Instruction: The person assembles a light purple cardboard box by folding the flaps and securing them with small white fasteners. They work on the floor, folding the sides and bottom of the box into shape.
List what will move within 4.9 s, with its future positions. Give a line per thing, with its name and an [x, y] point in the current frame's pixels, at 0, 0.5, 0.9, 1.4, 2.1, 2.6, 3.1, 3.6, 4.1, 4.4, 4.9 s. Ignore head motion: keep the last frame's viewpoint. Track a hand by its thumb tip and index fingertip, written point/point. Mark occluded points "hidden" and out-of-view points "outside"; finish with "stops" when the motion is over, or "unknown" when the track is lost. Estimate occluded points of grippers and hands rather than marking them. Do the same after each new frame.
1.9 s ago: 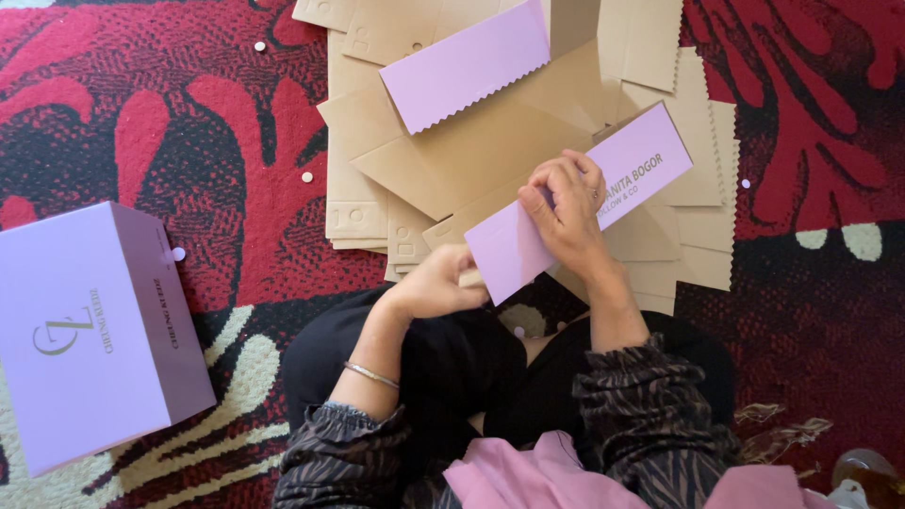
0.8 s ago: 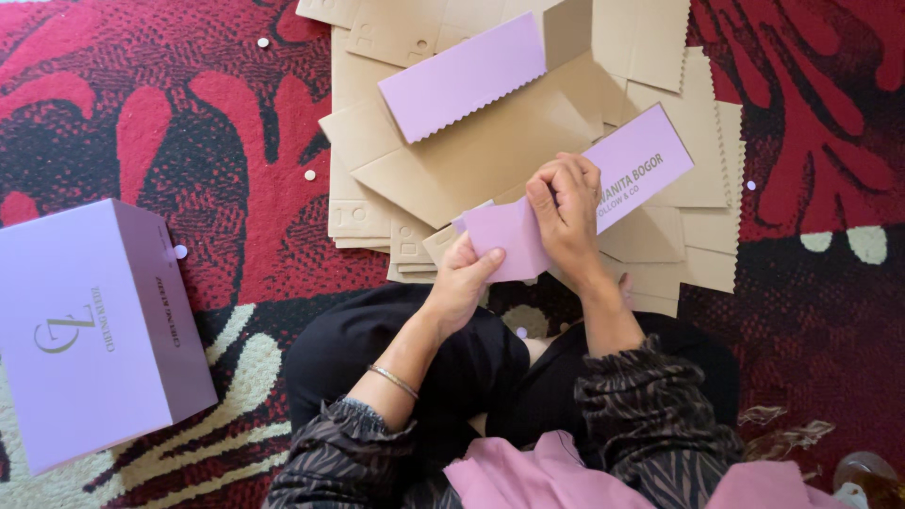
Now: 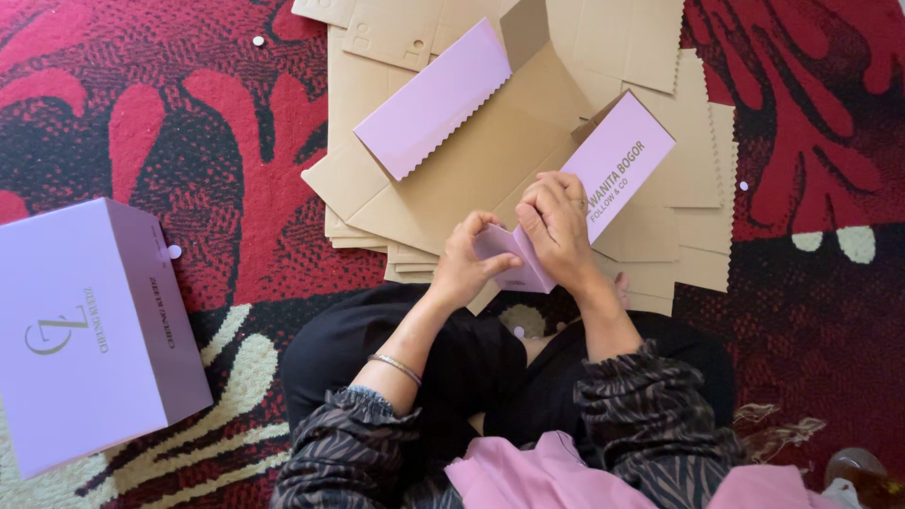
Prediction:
light purple cardboard box with brown interior and open flaps: [492, 153] [472, 139] [399, 152] [413, 143] [423, 146] [387, 143] [383, 149] [384, 148] [382, 144] [377, 144] [376, 133]
left hand: [520, 263]/[497, 223] [522, 252]/[502, 233] [495, 239]/[490, 233] [466, 234]/[485, 219] [470, 230]/[471, 223] [452, 213]/[472, 199] [455, 224]/[465, 218] [462, 240]/[475, 230] [456, 245]/[466, 234] [474, 254]/[487, 235] [478, 253]/[484, 246]
right hand: [518, 208]/[525, 212] [514, 253]/[527, 233] [501, 242]/[521, 234] [488, 237]/[489, 202] [485, 234]/[494, 216] [485, 244]/[489, 219] [502, 227]/[515, 209] [512, 213]/[524, 200] [517, 217]/[534, 203] [516, 220]/[527, 200] [499, 239]/[533, 209]

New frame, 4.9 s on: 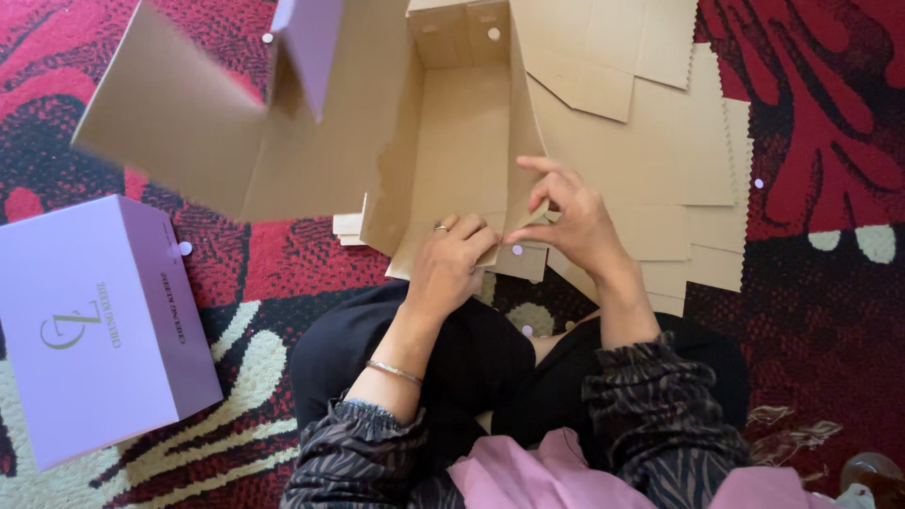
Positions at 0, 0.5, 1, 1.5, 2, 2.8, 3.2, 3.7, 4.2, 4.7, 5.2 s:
light purple cardboard box with brown interior and open flaps: [385, 130] [395, 132] [401, 132] [420, 138] [391, 126] [388, 129] [396, 133] [384, 142] [383, 176] [397, 145] [434, 157]
left hand: [487, 251]/[492, 244] [477, 260]/[491, 244] [490, 243]/[495, 229] [486, 238]/[481, 244] [490, 233]/[484, 239] [494, 240]/[482, 257] [500, 259]/[493, 255] [462, 240]/[470, 228] [486, 222]/[461, 207] [479, 224]/[483, 215] [482, 229]/[486, 230]
right hand: [508, 237]/[543, 207] [509, 234]/[544, 207] [510, 218]/[546, 197] [502, 215]/[534, 191] [496, 214]/[528, 167] [503, 235]/[526, 182] [498, 228]/[507, 196] [491, 235]/[458, 199] [490, 226]/[493, 183] [501, 217]/[514, 199] [493, 234]/[497, 226]

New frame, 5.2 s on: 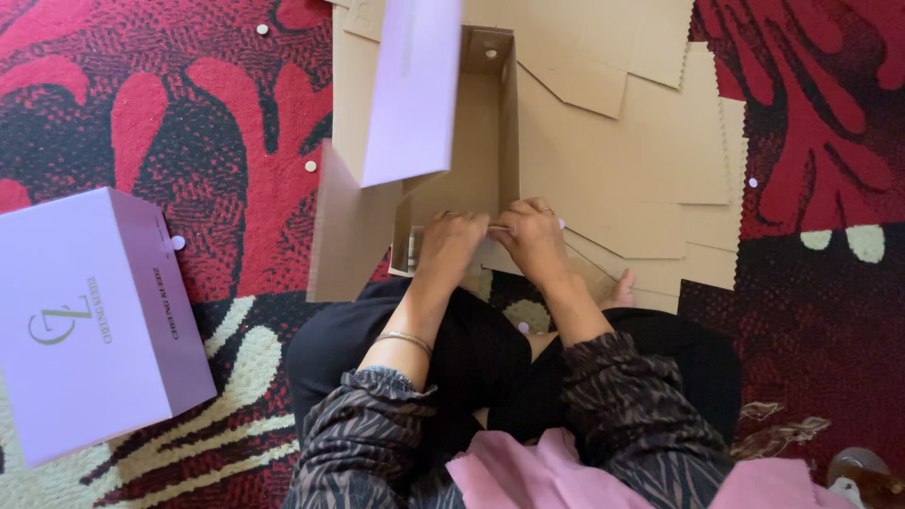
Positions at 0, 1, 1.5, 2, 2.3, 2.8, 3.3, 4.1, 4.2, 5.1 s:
light purple cardboard box with brown interior and open flaps: [431, 153] [449, 144] [446, 129] [419, 119] [426, 126] [427, 131] [435, 150] [399, 248] [399, 251] [430, 237]
left hand: [478, 226]/[482, 227] [414, 240]/[422, 227] [429, 224]/[436, 220] [428, 213]/[427, 200] [435, 227]/[435, 216] [447, 232]/[447, 223] [451, 250]/[489, 220] [399, 305]/[395, 255] [388, 316]/[386, 260] [389, 318]/[416, 280]
right hand: [489, 230]/[494, 223] [498, 244]/[481, 208] [497, 245]/[468, 239] [511, 246]/[490, 241] [488, 268]/[468, 241] [470, 255]/[476, 228] [510, 242]/[496, 236] [515, 256]/[497, 201] [507, 257]/[501, 237] [474, 323]/[482, 308]

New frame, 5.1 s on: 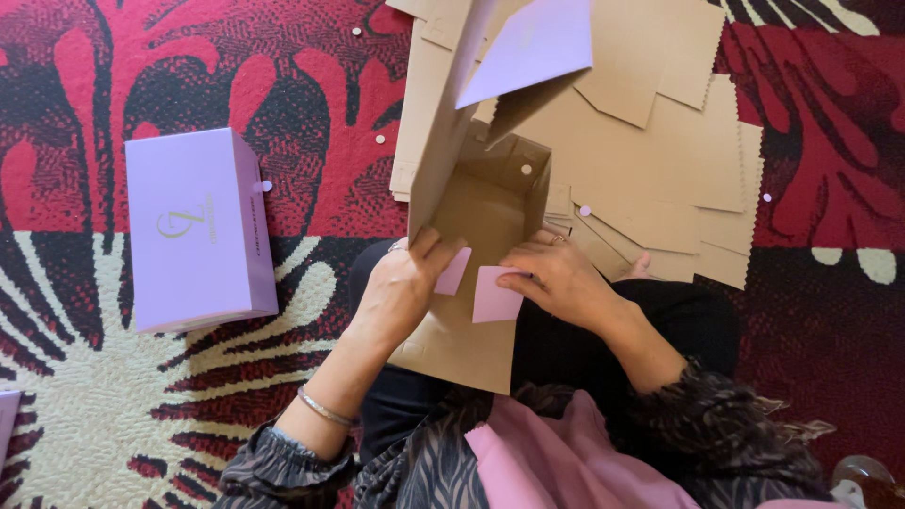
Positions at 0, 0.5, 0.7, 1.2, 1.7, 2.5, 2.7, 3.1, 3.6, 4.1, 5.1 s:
light purple cardboard box with brown interior and open flaps: [474, 205] [503, 150] [521, 141] [515, 136] [514, 139] [512, 136] [504, 134] [487, 106] [470, 117] [455, 145] [509, 142]
left hand: [429, 271]/[457, 239] [478, 206]/[499, 185] [483, 204]/[505, 192] [486, 199]/[494, 187] [483, 208]/[494, 195] [484, 201]/[490, 193] [499, 211]/[503, 207] [513, 201]/[511, 187] [520, 205]/[538, 166] [539, 196]/[547, 179] [530, 231]/[535, 229]
right hand: [502, 286]/[510, 275] [540, 224]/[549, 214] [535, 224]/[539, 215] [508, 286]/[496, 227] [513, 279]/[493, 231] [529, 212]/[529, 183] [519, 221]/[516, 189] [541, 207]/[545, 176] [540, 206]/[542, 190] [560, 201]/[568, 181] [538, 236]/[542, 209]

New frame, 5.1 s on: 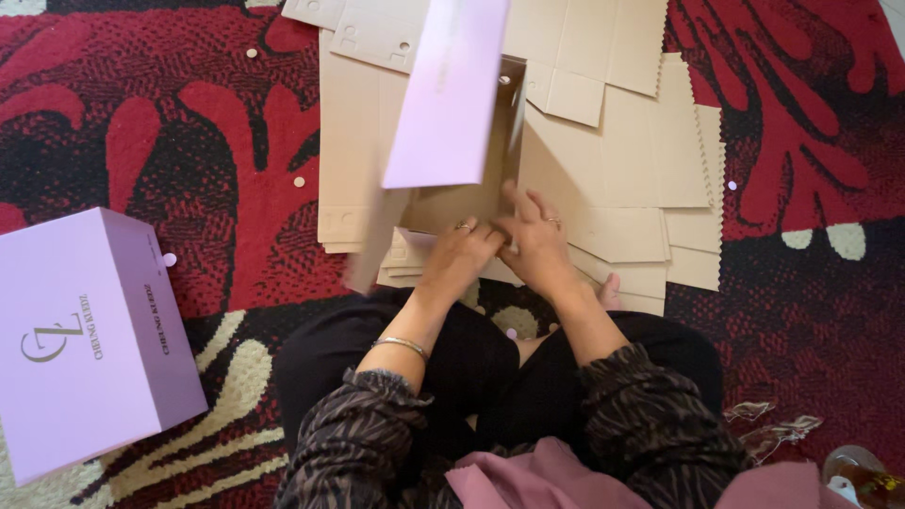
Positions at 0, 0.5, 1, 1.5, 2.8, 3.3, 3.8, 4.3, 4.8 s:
light purple cardboard box with brown interior and open flaps: [452, 153] [441, 156] [434, 156] [434, 156] [434, 168] [434, 168] [419, 147] [397, 129] [402, 133]
left hand: [489, 247]/[495, 244] [475, 240]/[478, 242] [476, 235]/[482, 236] [474, 235]/[480, 236] [477, 260]/[481, 259] [479, 261]/[479, 258] [474, 230]/[474, 228] [488, 188]/[484, 160] [486, 191]/[495, 181]
right hand: [499, 249]/[499, 221] [497, 254]/[493, 243] [495, 249]/[491, 238] [490, 251]/[488, 238] [494, 244]/[503, 251] [497, 251]/[499, 250] [491, 225]/[495, 225] [508, 200]/[501, 158] [530, 189]/[518, 182]

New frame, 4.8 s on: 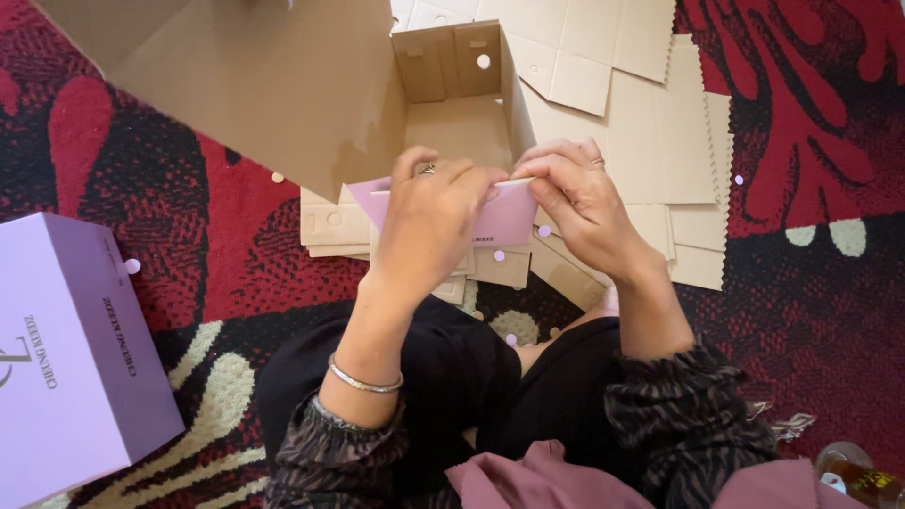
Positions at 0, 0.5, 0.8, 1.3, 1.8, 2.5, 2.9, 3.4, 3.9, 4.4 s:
light purple cardboard box with brown interior and open flaps: [393, 124] [451, 132] [450, 130] [452, 136] [475, 141] [486, 141] [486, 140] [488, 142] [515, 113] [536, 110]
left hand: [487, 190]/[497, 180] [434, 168]/[448, 137] [434, 163]/[446, 119] [432, 184]/[445, 155] [449, 198]/[459, 174] [465, 209]/[472, 186] [454, 226]/[471, 172] [453, 199]/[451, 183] [501, 197]/[467, 109] [530, 212]/[450, 121]
right hand: [533, 187]/[520, 179] [565, 179]/[567, 171] [571, 178]/[575, 174] [525, 207]/[525, 180] [495, 226]/[506, 217] [499, 215]/[511, 206] [490, 220]/[502, 210] [497, 224]/[506, 216] [506, 235]/[516, 179] [544, 211]/[531, 191]

